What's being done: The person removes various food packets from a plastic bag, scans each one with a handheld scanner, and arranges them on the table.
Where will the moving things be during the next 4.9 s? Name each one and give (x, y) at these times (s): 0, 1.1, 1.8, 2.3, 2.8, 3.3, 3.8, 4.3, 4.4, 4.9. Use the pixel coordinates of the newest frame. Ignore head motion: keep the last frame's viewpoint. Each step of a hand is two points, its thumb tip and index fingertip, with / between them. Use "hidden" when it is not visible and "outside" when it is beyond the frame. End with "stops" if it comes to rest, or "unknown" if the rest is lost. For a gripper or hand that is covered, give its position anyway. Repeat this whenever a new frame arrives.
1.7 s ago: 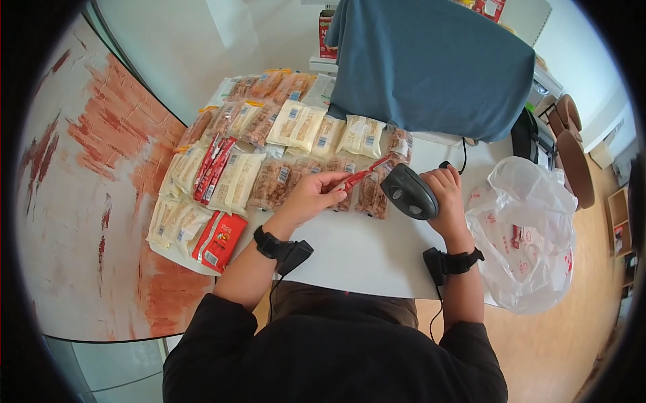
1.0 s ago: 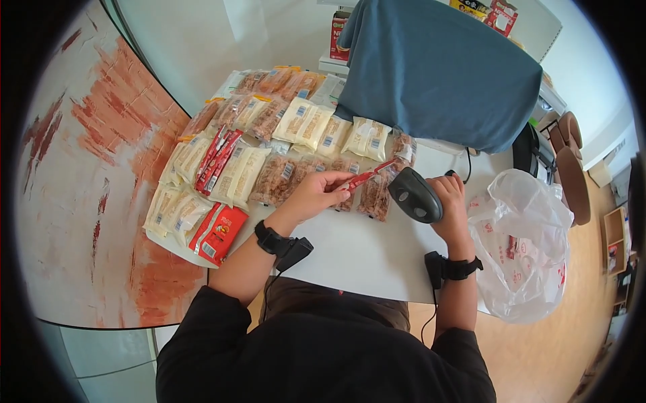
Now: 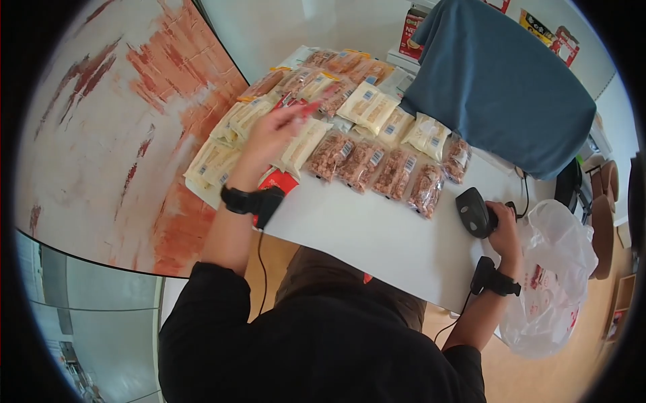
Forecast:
black handheld barcode scanner: (478, 214) (482, 210) (481, 211) (481, 211) (481, 211) (481, 211) (481, 211) (478, 201) (480, 195) (471, 193)
red stick packet: (310, 107) (263, 118) stops
red stick packet: (535, 276) (535, 276) (535, 276) (539, 274) (541, 285) (446, 236) (422, 146) (422, 136) (419, 135) (419, 145)
left hand: (300, 121)/(303, 109) (374, 160)/(383, 150) (408, 189)/(418, 181) (408, 176)/(415, 172) (403, 167)/(411, 165) (419, 197)/(427, 199) (404, 159)/(410, 148) (393, 153)/(400, 134) (392, 153)/(397, 134) (396, 161)/(402, 141)
right hand: (493, 226)/(486, 205) (495, 224)/(489, 201) (518, 234)/(516, 211) (540, 278)/(544, 272) (555, 297)/(555, 291) (492, 224)/(489, 210) (497, 214)/(490, 198) (487, 219)/(486, 193) (485, 211)/(488, 189) (471, 199)/(479, 183)

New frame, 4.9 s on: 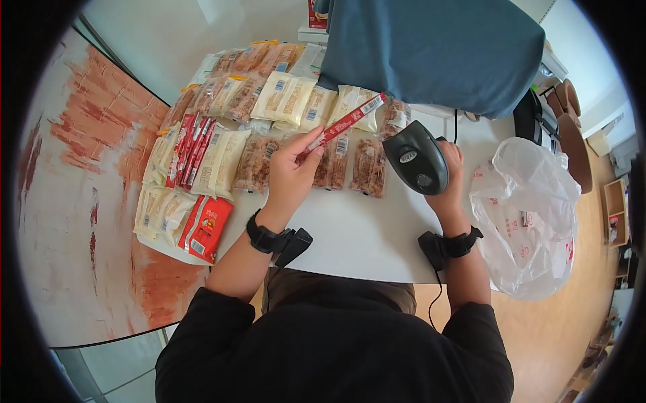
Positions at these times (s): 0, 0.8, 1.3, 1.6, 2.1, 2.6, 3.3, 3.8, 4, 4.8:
black handheld barcode scanner: (419, 159) (412, 161) (411, 160) (412, 161) (435, 173) (429, 169) (433, 175) stops
red stick packet: (344, 124) (351, 131) (353, 134) (352, 136) (355, 137) (355, 137) (235, 99) (162, 144) (171, 141) (169, 147)
left hand: (321, 151)/(322, 127) (327, 153)/(325, 130) (328, 156)/(328, 135) (328, 157)/(329, 135) (329, 158)/(330, 135) (328, 157)/(331, 135) (206, 132)/(208, 108) (152, 160)/(149, 150) (165, 161)/(162, 152) (311, 143)/(316, 135)
right hand: (420, 166)/(425, 146) (418, 165)/(423, 150) (417, 166)/(423, 150) (418, 166)/(422, 150) (445, 178)/(438, 162) (458, 182)/(437, 156) (463, 187)/(438, 156) (462, 188)/(437, 159) (460, 186)/(438, 161) (453, 183)/(440, 163)

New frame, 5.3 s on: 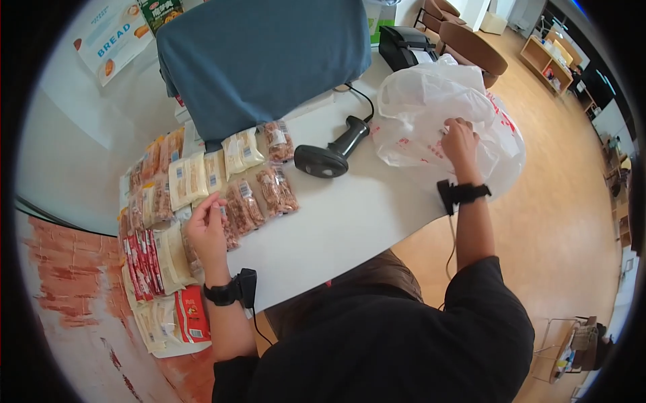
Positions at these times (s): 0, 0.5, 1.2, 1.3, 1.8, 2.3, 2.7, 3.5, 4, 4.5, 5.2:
black handheld barcode scanner: (330, 155) (330, 155) (330, 155) (330, 155) (330, 155) (321, 155) (302, 162) (301, 160) (302, 159) (329, 153) hidden
red stick packet: hidden (444, 128) (423, 127) (377, 151) (244, 171) (217, 184) (229, 180) (245, 178) (241, 178) (203, 176) (128, 262)
left hand: (214, 203)/(216, 192) (210, 203)/(211, 191) (226, 205)/(227, 194) (231, 205)/(234, 194) (234, 204)/(245, 194) (220, 206)/(222, 187) (233, 208)/(225, 184) (246, 211)/(233, 187) (244, 210)/(233, 189) (215, 210)/(202, 191) (134, 278)/(127, 264)
right hand: (454, 136)/(447, 122) (452, 110)/(455, 104) (448, 113)/(446, 115) (400, 130)/(400, 133) (340, 121)/(323, 107) (345, 153)/(319, 146) (306, 164)/(293, 151) (302, 162)/(294, 150) (306, 161)/(295, 147) (345, 153)/(318, 146) unknown

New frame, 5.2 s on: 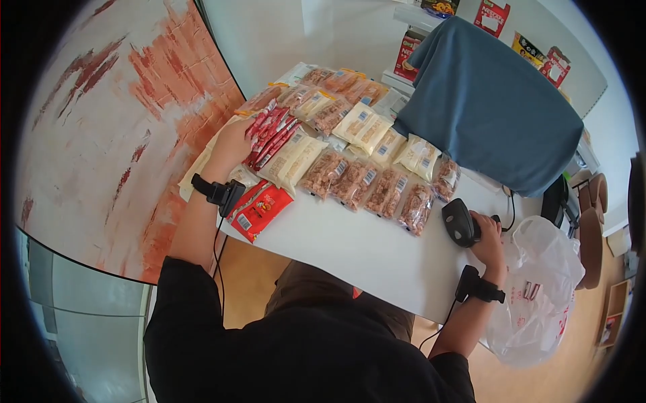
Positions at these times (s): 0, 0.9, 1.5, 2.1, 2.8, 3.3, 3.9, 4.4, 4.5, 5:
red stick packet: (527, 290) (527, 290) (530, 284) (543, 265) (404, 208) (406, 178) (412, 193) stops
left hand: (249, 135)/(255, 121) (373, 168)/(380, 164) (375, 168)/(383, 162) (385, 184)/(393, 178) (396, 211)/(404, 203) (390, 189)/(396, 177) (394, 206)/(402, 189) stops

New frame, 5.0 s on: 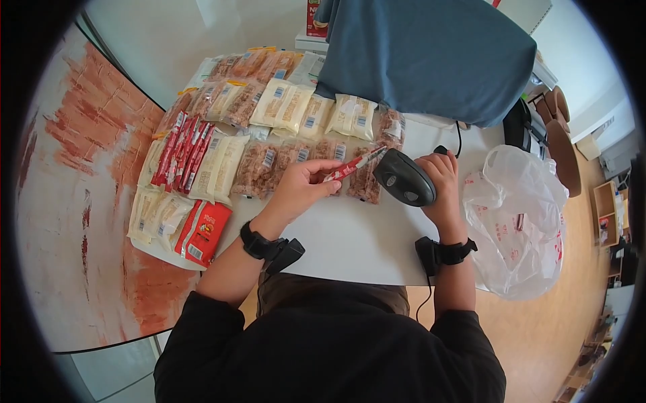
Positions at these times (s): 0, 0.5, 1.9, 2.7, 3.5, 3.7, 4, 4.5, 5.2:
black handheld barcode scanner: (409, 178) (411, 178) (423, 181) (424, 183) (433, 184) (433, 184) (433, 184) (433, 184) (424, 182)
red stick packet: (354, 165) (351, 164) (164, 127) (168, 146) stops
red stick packet: (520, 222) (520, 222) (520, 222) (520, 222) (522, 217) (523, 216) (524, 217) (507, 226) (338, 135)
left hand: (337, 186)/(341, 163) (337, 184)/(341, 163) (156, 150)/(150, 136) (263, 147)/(265, 132) (332, 172)/(343, 157) (331, 171)/(342, 158) (332, 170)/(343, 157) (342, 181)/(352, 169) (324, 153)/(334, 154)
right hand: (416, 179)/(416, 165) (417, 179)/(416, 165) (441, 193)/(430, 169) (447, 194)/(429, 171) (516, 225)/(512, 222) (522, 219)/(523, 216) (524, 222)/(527, 218) (523, 228)/(543, 193) (450, 191)/(432, 169)

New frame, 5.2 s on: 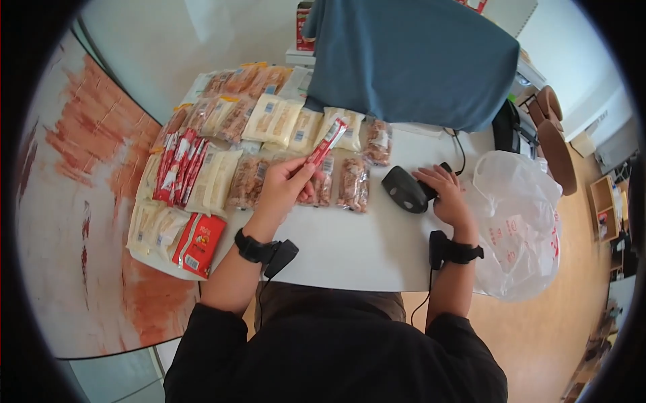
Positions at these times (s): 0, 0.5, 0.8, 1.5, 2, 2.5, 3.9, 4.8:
black handheld barcode scanner: (412, 189) (406, 183) (397, 185) (393, 187) (392, 188) (391, 189) (414, 188) (419, 188)
red stick packet: (324, 147) (328, 164) (329, 165) (337, 170) (337, 172) (327, 169) (174, 143) (183, 160)
left hand: (311, 165)/(321, 165) (323, 177)/(322, 161) (325, 181)/(323, 163) (328, 187)/(330, 169) (333, 188)/(333, 170) (328, 179)/(328, 166) (166, 161)/(165, 149) (284, 164)/(288, 155)
right hand: (438, 197)/(419, 177) (411, 187)/(409, 170) (402, 186)/(403, 172) (399, 186)/(401, 173) (398, 186)/(399, 174) (399, 187)/(400, 174) (429, 198)/(419, 176) (502, 231)/(504, 224)

